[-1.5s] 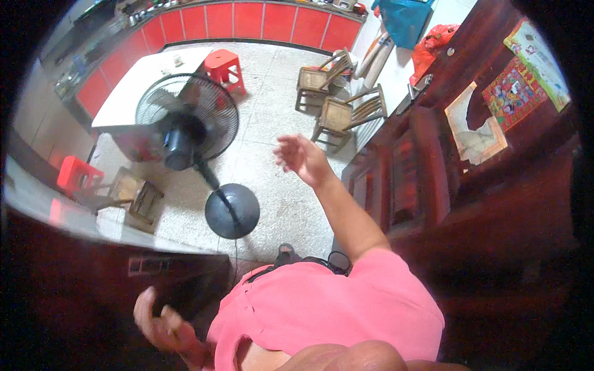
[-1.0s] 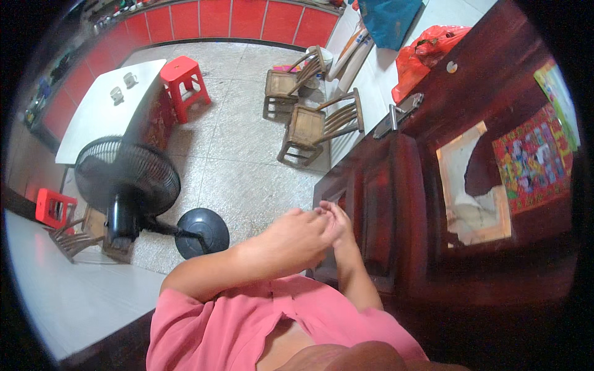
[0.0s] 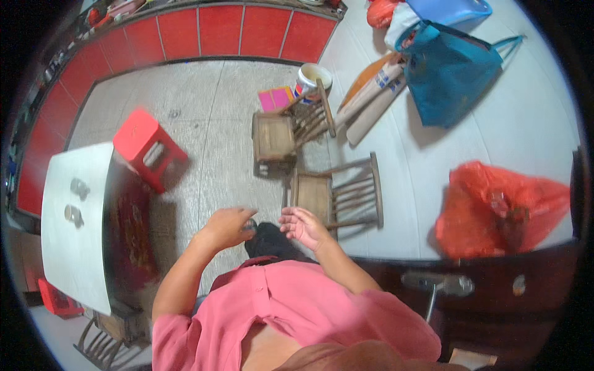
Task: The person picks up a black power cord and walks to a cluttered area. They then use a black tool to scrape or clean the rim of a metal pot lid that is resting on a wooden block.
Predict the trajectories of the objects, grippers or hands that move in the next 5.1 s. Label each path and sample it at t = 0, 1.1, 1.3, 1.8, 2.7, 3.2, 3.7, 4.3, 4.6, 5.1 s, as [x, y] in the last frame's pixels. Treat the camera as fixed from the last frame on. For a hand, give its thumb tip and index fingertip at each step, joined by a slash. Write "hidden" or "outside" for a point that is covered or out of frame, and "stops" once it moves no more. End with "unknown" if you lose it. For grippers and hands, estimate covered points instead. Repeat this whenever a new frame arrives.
black power cord: hidden hidden hidden [333, 6] [333, 6] [336, 10] outside outside outside outside
left hand: [253, 233]/[254, 211] [183, 81]/[185, 84] [202, 66]/[202, 70] [201, 69]/[199, 71] [236, 38]/[234, 40] [256, 30]/[253, 34] [263, 24]/[261, 27] outside outside outside
right hand: [296, 210]/[286, 211] [241, 43]/[235, 47] [246, 34]/[241, 37] [268, 11]/[264, 14] [332, 10]/[334, 13] [332, 17]/[335, 20] outside outside outside outside

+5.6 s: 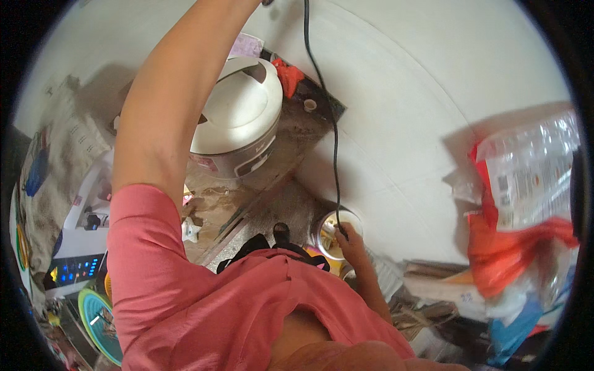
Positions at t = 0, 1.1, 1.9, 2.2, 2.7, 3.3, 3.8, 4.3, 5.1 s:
black power cord: [320, 79] outside outside outside outside outside outside outside [492, 359]
left hand: outside [356, 290]/[357, 292] outside outside outside outside outside outside [489, 360]/[489, 360]
right hand: [337, 233]/[338, 226] outside outside outside outside outside outside outside [487, 361]/[487, 360]

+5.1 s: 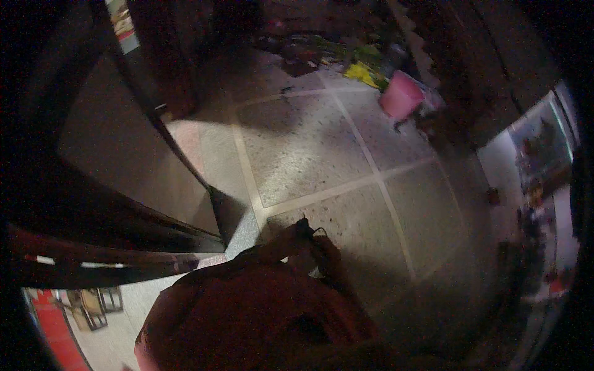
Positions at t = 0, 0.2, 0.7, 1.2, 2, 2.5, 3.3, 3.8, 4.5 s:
black power cord: [312, 230] [303, 193] [271, 92] [226, 59] [127, 72] [86, 103] [52, 132] [48, 134] [38, 138]
left hand: [312, 241]/[313, 238] [306, 203]/[305, 201] [268, 91]/[273, 96] [223, 55]/[230, 58] [136, 68]/[140, 67] [87, 100]/[91, 101] [51, 131]/[53, 131] [42, 147]/[43, 146] [37, 138]/[39, 138]
right hand: [311, 249]/[313, 243] [307, 214]/[307, 211] [278, 106]/[277, 105] [235, 60]/[232, 61] [141, 64]/[140, 66] [89, 99]/[88, 103] [54, 131]/[54, 133] [46, 133]/[47, 135] [39, 136]/[40, 137]

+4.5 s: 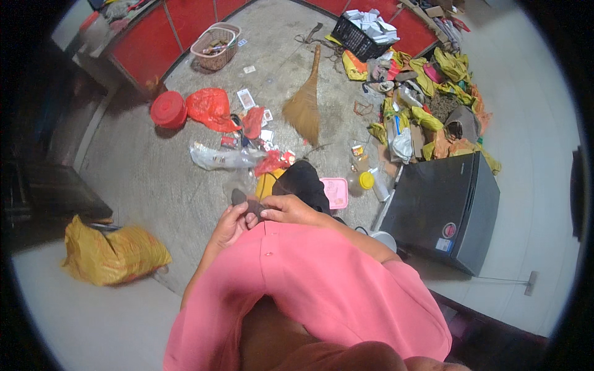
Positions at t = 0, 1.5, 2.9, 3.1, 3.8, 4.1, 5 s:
black power cord: [251, 206] outside outside outside outside outside outside
left hand: [246, 203]/[252, 201] outside outside outside outside outside outside
right hand: [265, 214]/[263, 212] outside outside outside outside stops

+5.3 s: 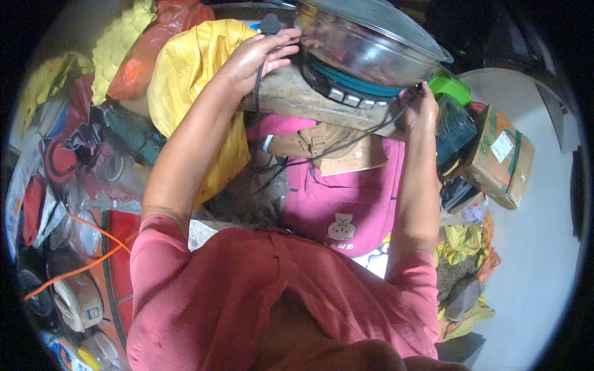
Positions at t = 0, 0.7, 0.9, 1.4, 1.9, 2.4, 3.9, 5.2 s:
black power cord: [277, 174] [283, 170] [276, 165] [289, 173] [282, 170] [297, 169] [264, 154] [284, 163]
steel electric pot with teal base and lid: [364, 52] [369, 53] [354, 51] [339, 45] [344, 63] [335, 58] [348, 47] [334, 47]
left hand: [285, 36]/[296, 33] [297, 34]/[306, 31] [277, 27]/[283, 23] [267, 37]/[269, 28] [254, 31]/[265, 28] [243, 19]/[255, 17] [271, 3]/[285, 2] [265, 21]/[278, 20]
right hand: [423, 83]/[416, 81] [424, 76]/[416, 72] [418, 87]/[409, 81] [406, 58]/[397, 55] [423, 98]/[413, 91] [413, 116]/[407, 112] [333, 129]/[353, 114] [365, 116]/[372, 122]

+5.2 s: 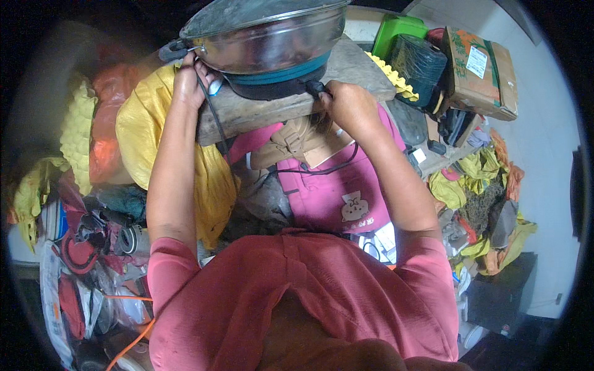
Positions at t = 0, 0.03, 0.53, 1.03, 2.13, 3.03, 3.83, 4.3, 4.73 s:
black power cord: [271, 173] [271, 172] [279, 169] [302, 187] [307, 187] [291, 187] [301, 184] [307, 175] [307, 173]
steel electric pot with teal base and lid: [267, 43] [267, 43] [276, 44] [253, 42] [253, 41] [264, 44] [244, 44] [232, 47] [231, 48]
left hand: [193, 53]/[205, 45] [193, 53]/[205, 45] [200, 51]/[210, 46] [191, 51]/[200, 45] [194, 83]/[208, 78] [210, 77]/[220, 76] [202, 77]/[214, 79] [199, 78]/[209, 81] [200, 79]/[209, 81]
right hand: [325, 95]/[335, 97] [325, 95]/[334, 95] [342, 102]/[347, 99] [357, 116]/[339, 118] [353, 121]/[336, 113] [349, 115]/[338, 115] [353, 101]/[352, 107] [359, 105]/[359, 111] [349, 89]/[350, 91]

